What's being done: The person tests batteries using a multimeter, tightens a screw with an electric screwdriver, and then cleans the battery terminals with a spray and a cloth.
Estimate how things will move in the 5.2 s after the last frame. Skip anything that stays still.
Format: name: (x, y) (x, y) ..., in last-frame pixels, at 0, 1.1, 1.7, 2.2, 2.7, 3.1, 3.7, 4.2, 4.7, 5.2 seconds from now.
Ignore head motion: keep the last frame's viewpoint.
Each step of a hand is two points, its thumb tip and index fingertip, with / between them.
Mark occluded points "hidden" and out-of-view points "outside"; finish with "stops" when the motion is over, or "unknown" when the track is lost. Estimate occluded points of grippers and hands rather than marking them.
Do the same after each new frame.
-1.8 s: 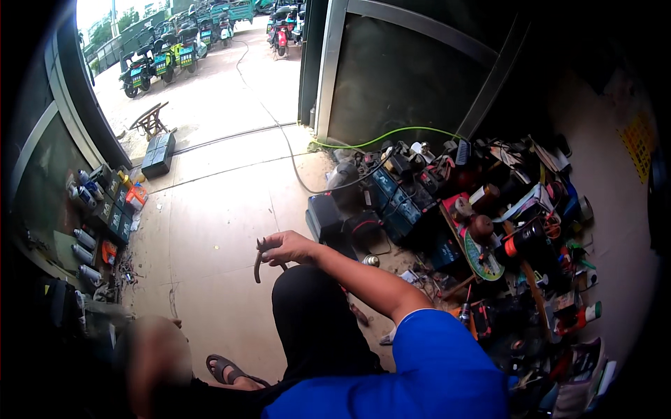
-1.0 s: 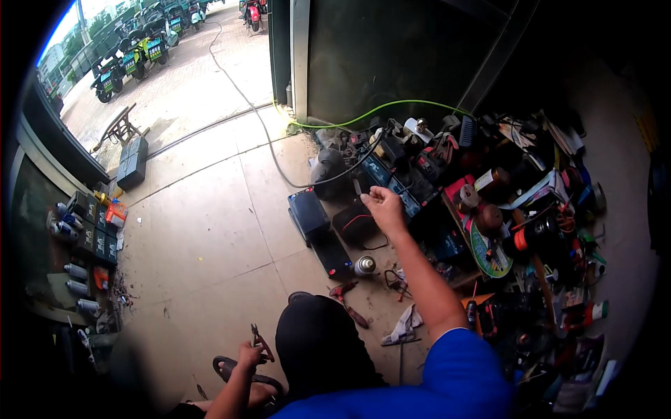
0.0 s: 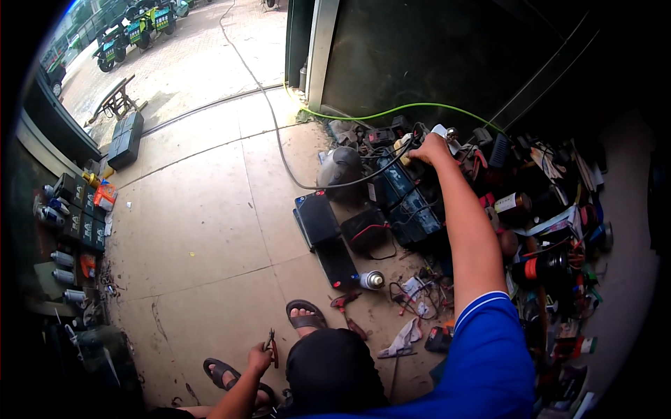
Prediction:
red-handled cutting pliers: (272, 346) (268, 342) (268, 344) (267, 329) (262, 326) stops
white spray can: (371, 281) (371, 281) (371, 281) (371, 281) (391, 276) (428, 258) stops
left hand: (271, 351)/(271, 346) (266, 346)/(267, 343) (266, 350)/(267, 345) (264, 337)/(264, 332) (250, 346)/(241, 338) (247, 352)/(241, 345) (227, 337)/(225, 323) (158, 329)/(155, 311) (147, 374)/(147, 368) (140, 403)/(145, 402)
right hand: (408, 155)/(427, 146) (444, 199)/(450, 194) (451, 163)/(462, 165) (382, 275)/(402, 259) (386, 275)/(404, 273) (425, 256)/(442, 258) (364, 359)/(373, 351) (436, 310)/(444, 305) (581, 209)/(592, 215) (575, 204)/(584, 207)

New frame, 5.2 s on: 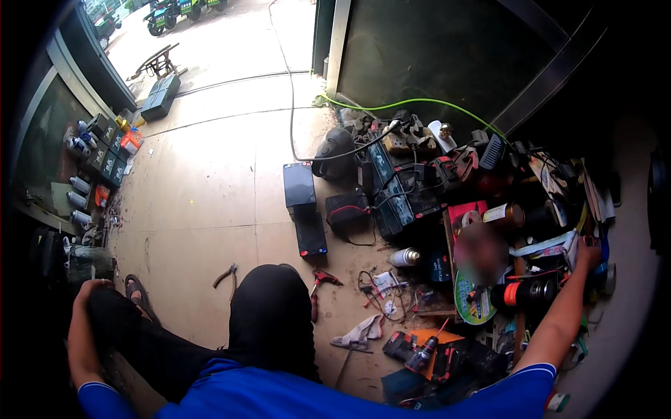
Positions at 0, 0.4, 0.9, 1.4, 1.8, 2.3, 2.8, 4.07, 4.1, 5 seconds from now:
red multimeter with test leads: (589, 243) (619, 264) (522, 95) (116, 213) (121, 205) (115, 207) (104, 191) (92, 195) (95, 192) (111, 196)
left hand: (105, 311)/(110, 314) (108, 274)/(115, 281) (112, 237)/(127, 234) (100, 180)/(113, 188) (114, 190)/(127, 173) (91, 193)/(115, 171) (93, 174)/(110, 171) (78, 185)/(98, 168) (81, 184)/(103, 168) (97, 187)/(136, 177)
right hand: (584, 236)/(593, 242) (616, 250)/(616, 261) (576, 179)/(526, 95) (122, 234)/(131, 187) (140, 230)/(131, 204) (142, 234)/(132, 201) (153, 241)/(144, 229) (105, 229)/(110, 187) (107, 228)/(111, 186) (117, 205)/(118, 198)

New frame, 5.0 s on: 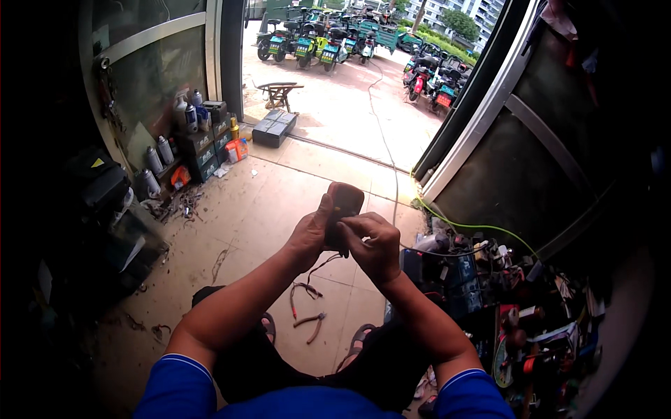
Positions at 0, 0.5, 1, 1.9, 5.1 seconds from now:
red multimeter with test leads: (342, 215) (314, 185) (166, 163) (256, 163) outside
left hand: (326, 195)/(351, 209) (315, 181)/(325, 181) (149, 153)/(167, 141) (243, 152)/(268, 151) outside
right hand: (345, 226)/(346, 220) (339, 229)/(327, 224) (420, 250)/(419, 255) (365, 251)/(366, 231) (406, 235)/(409, 248)

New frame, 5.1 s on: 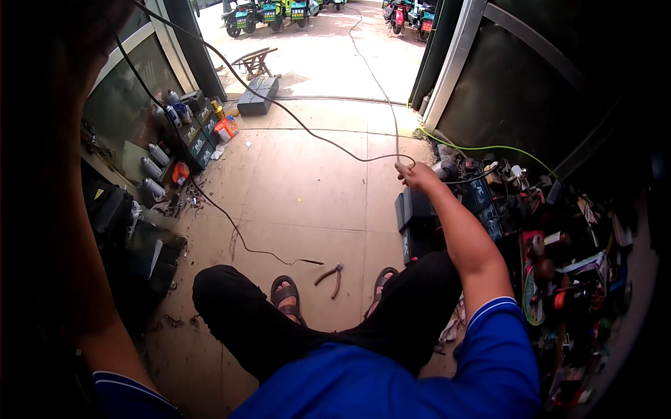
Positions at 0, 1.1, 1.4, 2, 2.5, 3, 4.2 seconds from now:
red multimeter with test leads: (94, 21) (126, 186) (123, 192) (158, 197) (281, 233) (297, 239) (304, 242)
right hand: (390, 164)/(397, 178) (277, 274)/(278, 273) (286, 263)/(287, 263) (420, 243)/(421, 239) (422, 266)/(424, 265) (422, 272)/(420, 271) (416, 267)/(418, 265)

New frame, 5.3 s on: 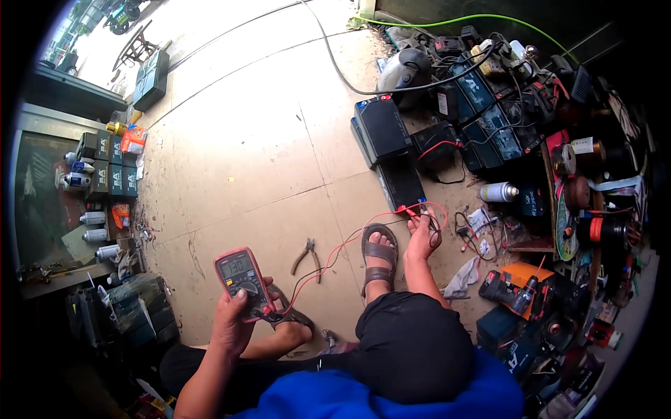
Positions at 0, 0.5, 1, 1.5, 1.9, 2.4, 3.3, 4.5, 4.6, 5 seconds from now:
red multimeter with test leads: (244, 284) (244, 280) (245, 274) (250, 269) (251, 267) (249, 269) (250, 271) (248, 271) (250, 272) (288, 244)
left hand: (245, 291)/(259, 278) (241, 287)/(257, 275) (243, 281)/(257, 269) (247, 275)/(260, 264) (250, 273)/(261, 261) (250, 275)/(262, 264) (252, 275)/(265, 263) (245, 278)/(261, 267) (249, 278)/(262, 268) (289, 246)/(290, 246)
right hand: (426, 215)/(427, 208) (459, 190)/(464, 178) (469, 144)/(472, 137) (470, 146)/(475, 140) (460, 141)/(463, 134) (454, 139)/(456, 131) (457, 134)/(460, 128) (444, 204)/(446, 199) (437, 225)/(438, 220) (437, 200)/(442, 187)

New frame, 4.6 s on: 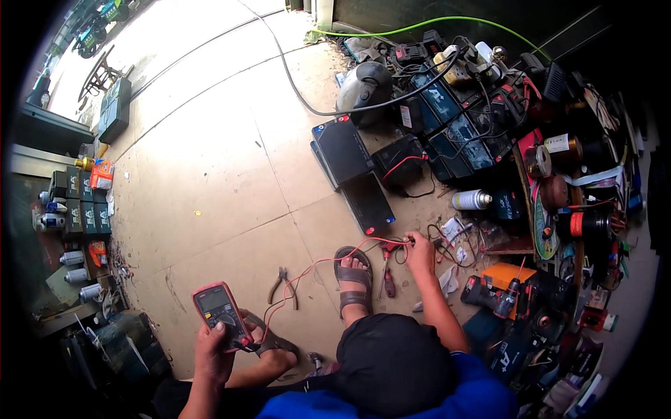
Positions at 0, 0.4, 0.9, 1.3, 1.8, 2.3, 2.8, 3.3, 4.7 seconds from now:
red multimeter with test leads: (222, 316) (258, 277) (266, 257) stops
red and black cable with socket connector: (404, 160) (404, 160) (408, 175) (396, 164) (385, 157) (384, 153) (390, 160) (408, 180) (396, 178)
black charger plug with thin cord: (404, 193) (404, 193) (418, 207) (419, 198) (408, 196) (407, 190) (429, 192) hidden hidden
left hand: (221, 324)/(234, 309) (259, 279)/(261, 278) (266, 260)/(266, 255) (303, 237)/(296, 226) (411, 184)/(403, 190) (410, 176)/(401, 186) (404, 186)/(391, 189) (416, 240)/(401, 228) (311, 282)/(309, 275)
right hand: (407, 240)/(408, 234) (405, 213)/(409, 200) (408, 206)/(416, 194) (409, 197)/(420, 182) (405, 198)/(415, 178) (407, 194)/(408, 197) (428, 196)/(434, 190) (402, 205)/(396, 201) (426, 108)/(436, 105)

